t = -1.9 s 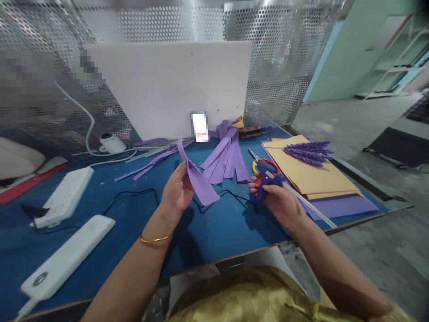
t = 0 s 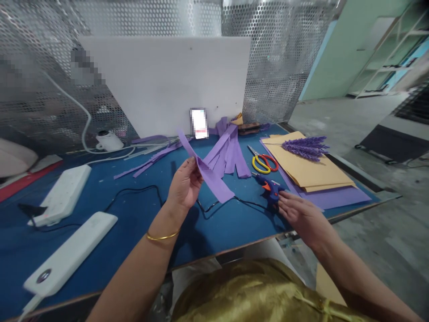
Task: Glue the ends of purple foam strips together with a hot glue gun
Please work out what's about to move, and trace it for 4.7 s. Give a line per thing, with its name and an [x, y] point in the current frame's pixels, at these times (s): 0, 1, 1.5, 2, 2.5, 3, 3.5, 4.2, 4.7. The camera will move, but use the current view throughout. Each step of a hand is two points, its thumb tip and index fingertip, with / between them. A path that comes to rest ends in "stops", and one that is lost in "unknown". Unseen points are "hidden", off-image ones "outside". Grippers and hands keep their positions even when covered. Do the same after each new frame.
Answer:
purple foam strip: [200, 164] [205, 162] [186, 163] [191, 173] [196, 177] [198, 177] [200, 179] stops
blue hot glue gun: [271, 191] [263, 194] [257, 197] stops
left hand: [196, 156]/[195, 161] [204, 159]/[199, 163] [212, 165]/[209, 165] [213, 172]/[206, 161] [211, 173]/[212, 173] [213, 175]/[211, 172] [213, 174]/[213, 174] [216, 175]/[215, 175] [217, 175]/[217, 176]
right hand: [280, 199]/[281, 192] [235, 187]/[247, 174] [226, 165]/[232, 168] [228, 166]/[231, 171] [227, 167]/[233, 172] [230, 165]/[234, 169] [230, 166]/[233, 171] [228, 168]/[231, 175] [226, 170]/[229, 178]

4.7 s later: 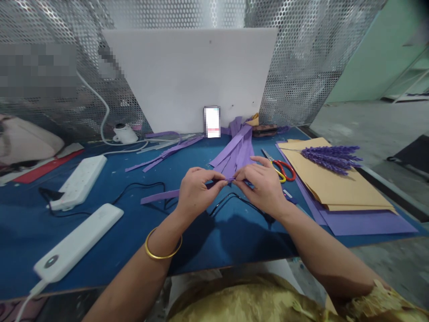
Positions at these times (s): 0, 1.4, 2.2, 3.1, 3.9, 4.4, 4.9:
right hand: [237, 177]/[239, 186] [237, 177]/[240, 186] [247, 169]/[250, 177] [245, 171]/[247, 180] [242, 173]/[244, 183] [239, 177]/[240, 186] [236, 179]/[238, 188]

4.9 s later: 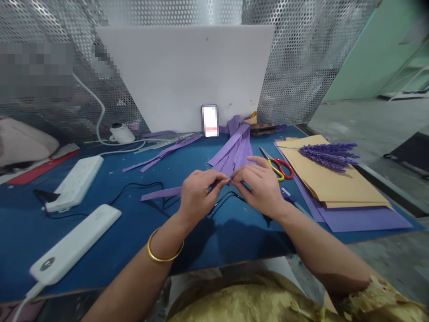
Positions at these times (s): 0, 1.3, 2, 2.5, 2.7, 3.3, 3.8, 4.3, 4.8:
purple foam strip: [208, 184] [206, 175] [205, 164] [204, 164] [203, 168] [209, 170] [210, 174] stops
blue hot glue gun: [280, 195] [280, 195] [280, 195] [280, 195] [280, 195] [280, 195] [274, 200] [279, 196] [295, 178]
left hand: [228, 180]/[228, 182] [217, 171]/[219, 170] [214, 161]/[212, 166] [206, 157]/[208, 162] [204, 157]/[207, 162] [209, 161]/[212, 163] [209, 161]/[212, 165] [211, 163]/[213, 166] [211, 163]/[215, 167]
right hand: [235, 178]/[236, 187] [248, 164]/[248, 171] [238, 176]/[237, 182] [231, 198]/[232, 187] [270, 202]/[271, 203] [269, 204]/[268, 193] [277, 204]/[274, 198] [289, 195]/[277, 194] [273, 179]/[272, 180]

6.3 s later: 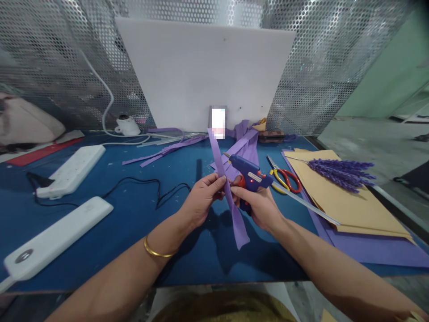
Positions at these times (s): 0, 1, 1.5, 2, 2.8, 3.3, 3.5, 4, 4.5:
purple foam strip: [227, 185] [217, 183] [205, 177] [206, 175] [206, 177] [205, 178] [205, 177] [202, 175] [201, 173]
blue hot glue gun: [251, 176] [255, 172] [240, 186] [241, 186] [240, 187] [239, 188] [239, 189] [238, 192] [237, 192]
left hand: [230, 177]/[228, 186] [217, 165]/[215, 170] [203, 157]/[205, 160] [205, 158]/[206, 160] [206, 159]/[207, 161] [204, 158]/[206, 160] [204, 158]/[205, 160] [201, 156]/[201, 158] [199, 155]/[200, 157]
right hand: [231, 188]/[234, 190] [244, 175]/[236, 183] [232, 195]/[232, 197] [228, 196]/[233, 198] [225, 198]/[235, 199] [223, 202]/[235, 200] [223, 202]/[235, 202] stops

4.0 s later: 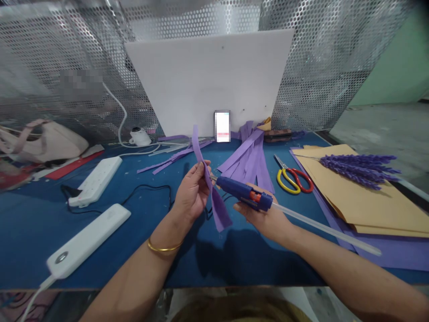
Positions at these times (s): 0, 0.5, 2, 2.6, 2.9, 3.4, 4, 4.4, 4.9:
purple foam strip: [208, 179] [207, 178] [202, 175] [184, 157] [173, 153] [191, 158] [186, 166] [197, 173] [204, 186]
blue hot glue gun: [245, 194] [244, 195] [253, 187] [245, 181] [247, 182] [247, 230] stops
left hand: [206, 161]/[207, 163] [205, 160]/[206, 162] [199, 157]/[200, 160] [172, 149]/[174, 151] [166, 147]/[166, 149] [190, 152]/[188, 158] [212, 168]/[208, 167] [226, 177]/[225, 178] [228, 181]/[222, 177]
right hand: [230, 206]/[244, 206] [230, 206]/[244, 206] [244, 195]/[240, 207] [237, 189]/[240, 191] [243, 190]/[245, 190] [253, 226]/[235, 226] [235, 177]/[238, 159] [244, 171]/[243, 176] [241, 175]/[241, 178]

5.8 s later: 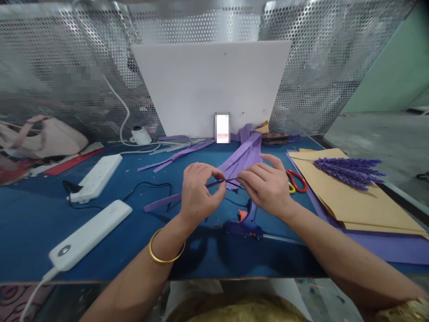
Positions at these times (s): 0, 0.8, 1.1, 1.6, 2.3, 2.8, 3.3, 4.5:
left hand: [222, 182]/[223, 182] [224, 183]/[225, 183] [225, 183]/[226, 183] [223, 182]/[225, 183] [224, 175]/[217, 178] [229, 177]/[225, 181] [230, 178]/[229, 180] [213, 167]/[202, 187]

